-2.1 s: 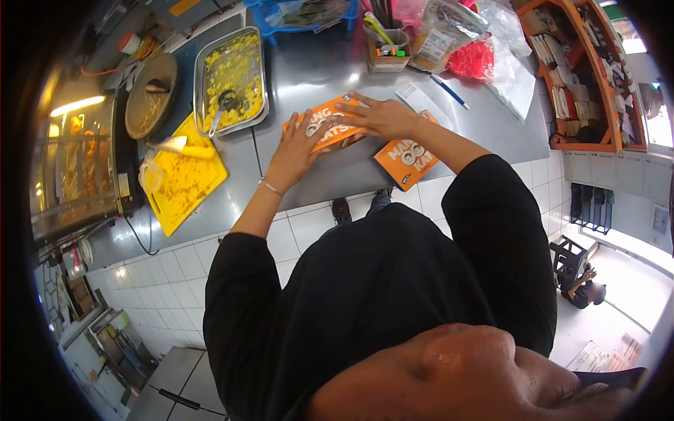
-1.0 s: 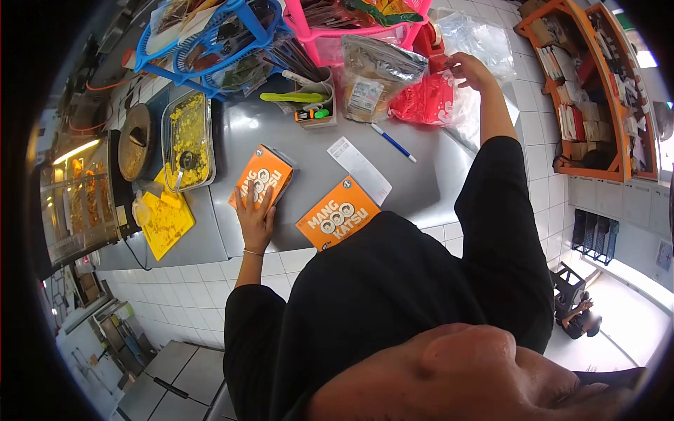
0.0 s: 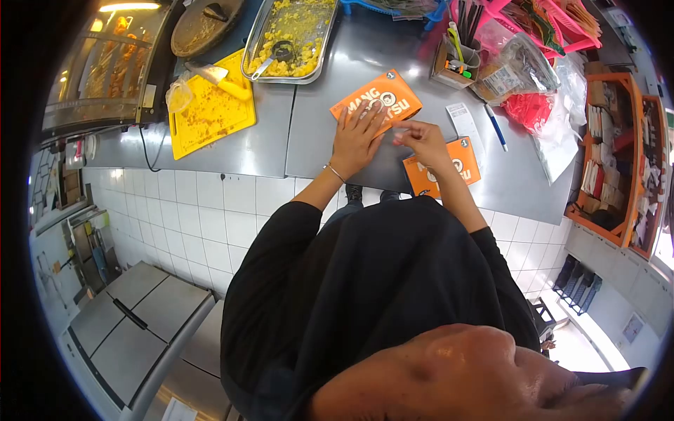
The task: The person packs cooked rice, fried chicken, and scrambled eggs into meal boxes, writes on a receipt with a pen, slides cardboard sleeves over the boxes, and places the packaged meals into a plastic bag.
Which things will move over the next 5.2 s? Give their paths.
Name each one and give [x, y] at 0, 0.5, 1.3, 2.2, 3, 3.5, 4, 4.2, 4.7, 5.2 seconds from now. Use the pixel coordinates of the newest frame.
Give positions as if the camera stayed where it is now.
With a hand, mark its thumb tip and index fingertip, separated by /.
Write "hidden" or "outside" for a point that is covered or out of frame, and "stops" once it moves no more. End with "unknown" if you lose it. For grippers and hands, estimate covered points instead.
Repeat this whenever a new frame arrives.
clear plastic bag: [555, 142] [555, 142] [559, 136] [570, 138] [621, 165] [580, 169] [546, 227] [522, 253] [443, 280] [412, 288]
left hand: [382, 135]/[386, 110] [380, 138]/[390, 117] [430, 142]/[427, 122] [482, 165]/[486, 155] [565, 170]/[567, 158] [568, 194]/[579, 178] [529, 221]/[552, 229] [499, 258]/[517, 256] [445, 292]/[448, 291] [364, 289]/[358, 293]
right hand: [401, 135]/[401, 124] [390, 131]/[400, 120] [557, 140]/[560, 135] [585, 139]/[589, 141] [644, 179]/[643, 169] [601, 175]/[600, 166] [583, 228]/[587, 221] [566, 252]/[570, 245] [444, 299]/[453, 292] [453, 296]/[460, 292]

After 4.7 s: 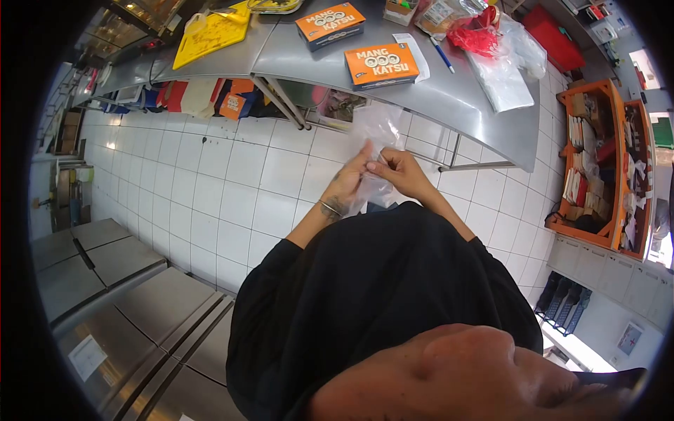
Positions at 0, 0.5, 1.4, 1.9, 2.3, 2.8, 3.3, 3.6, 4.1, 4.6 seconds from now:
clear plastic bag: [376, 153] [338, 167] [381, 185] [368, 151] [364, 161] [351, 147] [489, 74] [505, 65] [489, 83] [481, 88]
left hand: [373, 147]/[380, 158] [284, 154]/[277, 159] [357, 185]/[361, 182] [336, 158]/[321, 141] [351, 155]/[350, 145] [307, 142]/[317, 115] [445, 68]/[469, 52] [474, 54]/[493, 54] [482, 64]/[486, 67] [476, 70]/[477, 69]
right hand: [375, 171]/[389, 169] [387, 167]/[397, 165] [410, 158]/[417, 160] [398, 166]/[411, 158] [395, 151]/[396, 126] [399, 179]/[383, 152] [522, 58]/[527, 56] [535, 47]/[536, 50] [518, 68]/[521, 69] [536, 68]/[537, 66]

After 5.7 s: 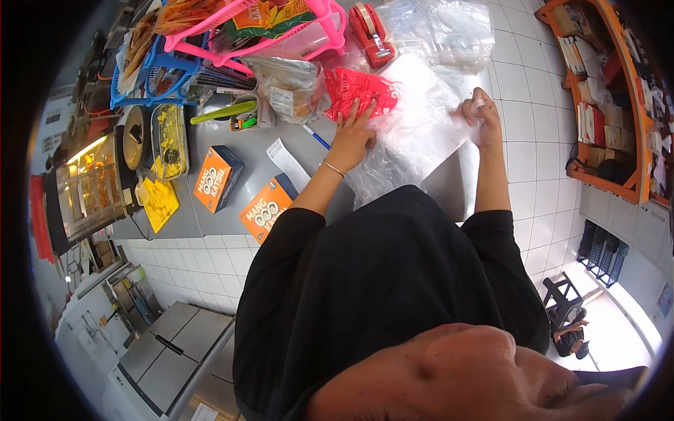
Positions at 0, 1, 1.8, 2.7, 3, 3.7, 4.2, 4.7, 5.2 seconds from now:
orange Mang Katsu meal box: [268, 208] [268, 208] [268, 208] [268, 208] [268, 208] [269, 212] [207, 185] [197, 265] [243, 222]
clear plastic bag: [384, 171] [392, 164] [401, 148] [336, 202] [232, 277] [196, 302] [207, 255] [229, 239] [224, 243]
left hand: [364, 143]/[367, 145] [353, 141]/[368, 137] [378, 124]/[378, 125] [260, 270]/[274, 254] [221, 301]/[202, 282] [201, 317]/[176, 301] [208, 279]/[181, 256] [224, 258]/[203, 233] [223, 267]/[201, 240]
right hand: [468, 107]/[467, 105] [404, 99]/[407, 98] [453, 71]/[441, 66] [380, 166]/[389, 158] [259, 284]/[237, 266] [272, 222]/[244, 210] [228, 216]/[166, 181] [208, 290]/[164, 244] [253, 220]/[217, 218]

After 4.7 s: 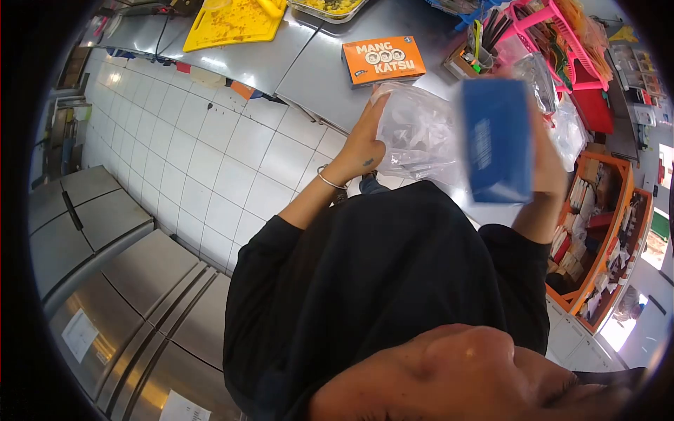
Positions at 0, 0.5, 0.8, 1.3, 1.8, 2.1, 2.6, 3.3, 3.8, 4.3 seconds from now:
orange Mang Katsu meal box: [383, 60] [383, 60] [383, 60] [376, 55] [392, 138] [421, 121] [437, 120] [452, 120] [444, 120] [444, 120]
orange Mang Katsu meal box: [498, 140] [425, 129] [411, 123] [411, 120] [411, 120] hidden hidden hidden hidden hidden
clear plastic bag: [421, 132] [430, 132] [419, 128] [408, 127] [418, 100] [421, 120] [435, 121] [460, 119] [451, 117] [451, 117]
white paper receipt: hidden hidden hidden hidden hidden hidden hidden [487, 132] [512, 86] [419, 80]
left hand: [372, 142]/[390, 95] [373, 152]/[392, 100] [370, 143]/[388, 99] [372, 140]/[389, 104] [368, 136]/[371, 92] [382, 150]/[405, 100] [369, 117]/[372, 118] [399, 117]/[410, 104] [370, 98]/[369, 72] [440, 34]/[461, 16]
right hand: [490, 176]/[499, 80] [430, 137]/[409, 100] [411, 142]/[391, 107] [393, 76]/[365, 32] [425, 162]/[395, 96] [435, 139]/[415, 94] [509, 135]/[497, 117] [484, 103]/[488, 98] [510, 99]/[517, 91] [445, 117]/[433, 112]

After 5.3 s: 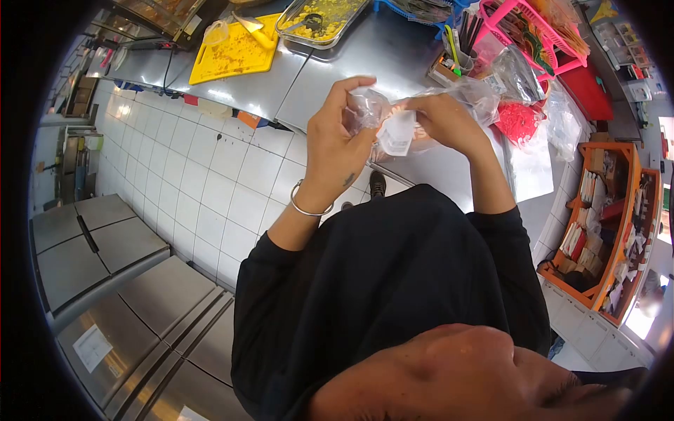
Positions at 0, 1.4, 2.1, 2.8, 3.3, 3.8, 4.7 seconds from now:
orange Mang Katsu meal box: [414, 132] [408, 124] [384, 119] [429, 134] [409, 18] [402, 86] [501, 226]
orange Mang Katsu meal box: hidden hidden hidden hidden [460, 51] [404, 122] hidden
clear plastic bag: [421, 118] [430, 111] [390, 117] [424, 123] [442, 29] [405, 77] [489, 230]
white paper receipt: [397, 133] [373, 117] hidden hidden hidden [409, 80] hidden
left hand: [376, 131]/[368, 83] [414, 91]/[418, 96] [420, 141]/[409, 104] [431, 115]/[428, 106] outside [376, 62]/[375, 54] [487, 239]/[477, 246]
right hand: [420, 115]/[413, 110] [435, 147]/[459, 91] [408, 115]/[397, 94] [433, 86]/[429, 61] [461, 69]/[498, 59] [452, 72]/[450, 69] [558, 214]/[560, 209]

